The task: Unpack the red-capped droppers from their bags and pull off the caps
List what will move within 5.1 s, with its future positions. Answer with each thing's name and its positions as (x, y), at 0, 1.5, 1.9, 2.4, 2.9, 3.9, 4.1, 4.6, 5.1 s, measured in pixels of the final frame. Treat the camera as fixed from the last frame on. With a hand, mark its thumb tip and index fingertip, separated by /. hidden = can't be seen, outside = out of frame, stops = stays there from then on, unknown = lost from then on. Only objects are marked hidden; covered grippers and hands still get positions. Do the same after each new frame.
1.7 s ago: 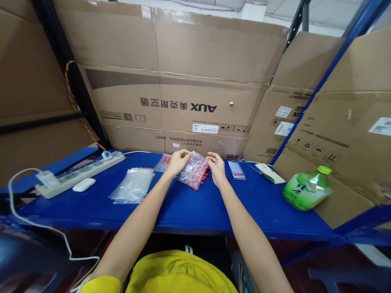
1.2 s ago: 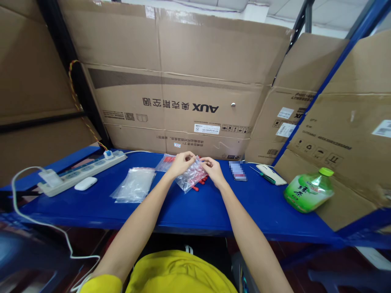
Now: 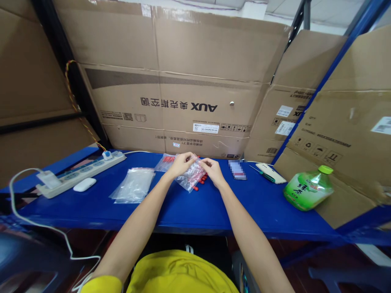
clear zip bag: (190, 175) (190, 174) (190, 174) (194, 169) (195, 167) (136, 184) stops
bunch of red-capped droppers: hidden hidden hidden hidden hidden (170, 160) (170, 160) (179, 157) (188, 155)
left hand: (197, 158)/(196, 162) (201, 160)/(199, 162) (200, 160)/(199, 161) (196, 155)/(194, 159) (195, 154)/(193, 158) (138, 157)/(133, 155) (169, 146)/(169, 147) (176, 158)/(174, 155) (172, 157)/(172, 157)
right hand: (199, 162)/(199, 164) (200, 162)/(201, 165) (200, 161)/(200, 164) (205, 159)/(207, 163) (204, 159)/(207, 167) (211, 154)/(205, 159) (207, 156)/(202, 161) (204, 159)/(200, 162) (204, 159)/(200, 163)

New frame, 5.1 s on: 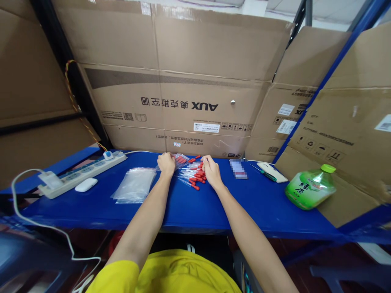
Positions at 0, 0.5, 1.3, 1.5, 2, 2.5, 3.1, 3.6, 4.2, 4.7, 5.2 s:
clear zip bag: (172, 162) (190, 154) (191, 166) (192, 166) (194, 166) (197, 163) (199, 155) (196, 152) stops
bunch of red-capped droppers: (189, 154) (197, 152) (197, 166) (198, 166) (200, 164) (201, 162) (202, 158) (199, 157) (197, 159) (200, 156) (202, 156)
left hand: (173, 157)/(172, 157) (195, 153)/(197, 154) (201, 157)/(197, 163) (202, 157)/(197, 163) (201, 159)/(197, 166) (198, 157)/(195, 162) (193, 150)/(193, 153) (194, 151)/(189, 148) (194, 149)/(186, 149) (200, 158)/(190, 144) (201, 159)/(193, 150)
right hand: (205, 159)/(201, 162) (212, 154)/(205, 157) (201, 162)/(201, 165) (202, 160)/(203, 165) (203, 161)/(203, 165) (208, 161)/(208, 161) (207, 161)/(206, 150) (204, 163)/(204, 154) (198, 165)/(199, 156) (201, 162)/(203, 152) (203, 161)/(204, 155)

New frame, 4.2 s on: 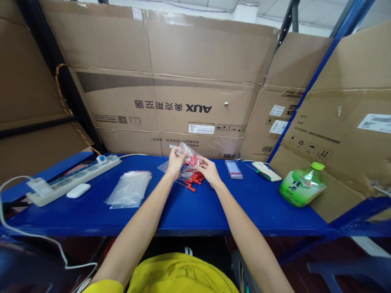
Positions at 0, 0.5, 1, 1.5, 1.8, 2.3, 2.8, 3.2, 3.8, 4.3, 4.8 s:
clear zip bag: (190, 155) (191, 152) (192, 154) (191, 154) (189, 154) (182, 154) (171, 146) (186, 148) (193, 149) (191, 162) (191, 165)
bunch of red-capped droppers: (193, 160) (196, 158) (198, 158) (199, 157) (197, 158) (197, 158) (193, 168) (196, 166) hidden hidden hidden
left hand: (189, 151)/(182, 151) (195, 160)/(186, 146) (196, 160)/(189, 152) (192, 159)/(186, 149) (188, 159)/(184, 149) (176, 154)/(171, 149) (164, 148)/(160, 146) (179, 148)/(175, 147) (185, 150)/(180, 148) (193, 151)/(192, 151) (194, 152)/(193, 154)
right hand: (194, 167)/(194, 158) (197, 164)/(199, 154) (198, 163)/(200, 156) (201, 162)/(202, 156) (200, 163)/(201, 157) (200, 164)/(200, 160) (194, 172)/(192, 170) (195, 168)/(196, 164) (203, 158)/(204, 158) (203, 158)/(203, 161) (199, 160)/(199, 161)

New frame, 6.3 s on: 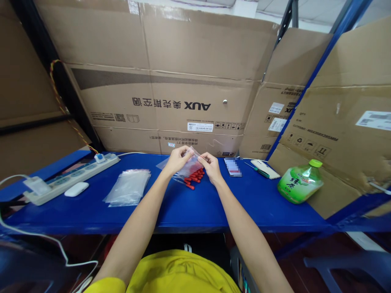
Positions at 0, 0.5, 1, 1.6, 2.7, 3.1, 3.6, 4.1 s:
clear zip bag: (188, 164) (188, 163) (190, 164) (184, 165) (130, 186) stops
left hand: (195, 152)/(193, 155) (195, 153)/(193, 155) (194, 150)/(190, 156) (182, 147)/(181, 153) (165, 155)/(163, 152) (180, 157)/(177, 155) (177, 157)/(175, 159) (177, 152)/(177, 147)
right hand: (198, 158)/(199, 161) (199, 157)/(200, 160) (200, 155)/(202, 162) (203, 155)/(199, 166) (201, 157)/(197, 167) (202, 157)/(198, 165) (197, 166)/(195, 168) (200, 159)/(198, 161)

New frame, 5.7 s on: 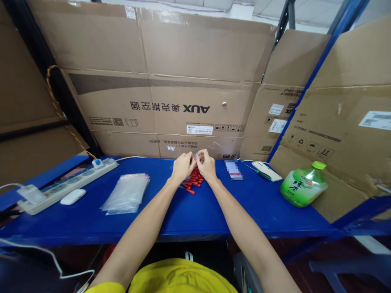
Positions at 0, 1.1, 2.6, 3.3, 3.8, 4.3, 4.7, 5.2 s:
clear zip bag: (194, 163) (189, 156) (186, 152) (186, 153) (186, 155) (184, 156) (184, 157) (176, 157)
left hand: (194, 158)/(193, 161) (183, 149)/(182, 148) (185, 150)/(181, 149) (181, 147)/(181, 147) (185, 150)/(183, 151) (186, 149)/(184, 152) (180, 150)/(179, 152) (166, 151)/(167, 152)
right hand: (198, 157)/(198, 156) (198, 159)/(195, 152) (193, 160)/(193, 150) (190, 160)/(192, 148) (191, 159)/(191, 153) (191, 162)/(191, 157) (192, 161)/(192, 158) (195, 164)/(193, 160)

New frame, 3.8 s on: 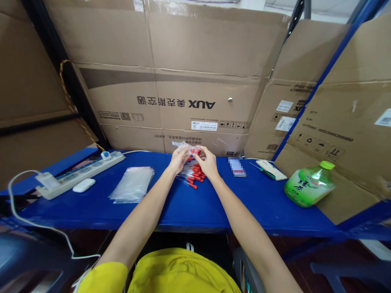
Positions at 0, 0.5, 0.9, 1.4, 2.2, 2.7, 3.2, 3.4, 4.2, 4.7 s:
clear zip bag: (190, 151) (188, 151) (188, 152) (180, 152) (186, 145) (192, 147) (192, 154) (191, 157) (191, 163) (190, 166)
left hand: (189, 145)/(188, 146) (190, 145)/(188, 147) (184, 145)/(183, 148) (171, 146)/(171, 147) (178, 141)/(174, 143) (184, 146)/(180, 146) (188, 145)/(187, 143) (192, 145)/(191, 146) (197, 153)/(196, 152) (197, 152)/(196, 154)
right hand: (195, 155)/(195, 149) (195, 157)/(195, 152) (196, 157)/(196, 153) (199, 160)/(197, 156) (199, 153)/(198, 150) (204, 150)/(205, 150) (203, 151)/(204, 152) (201, 152)/(203, 152) (199, 152)/(199, 155) (196, 153)/(197, 156)

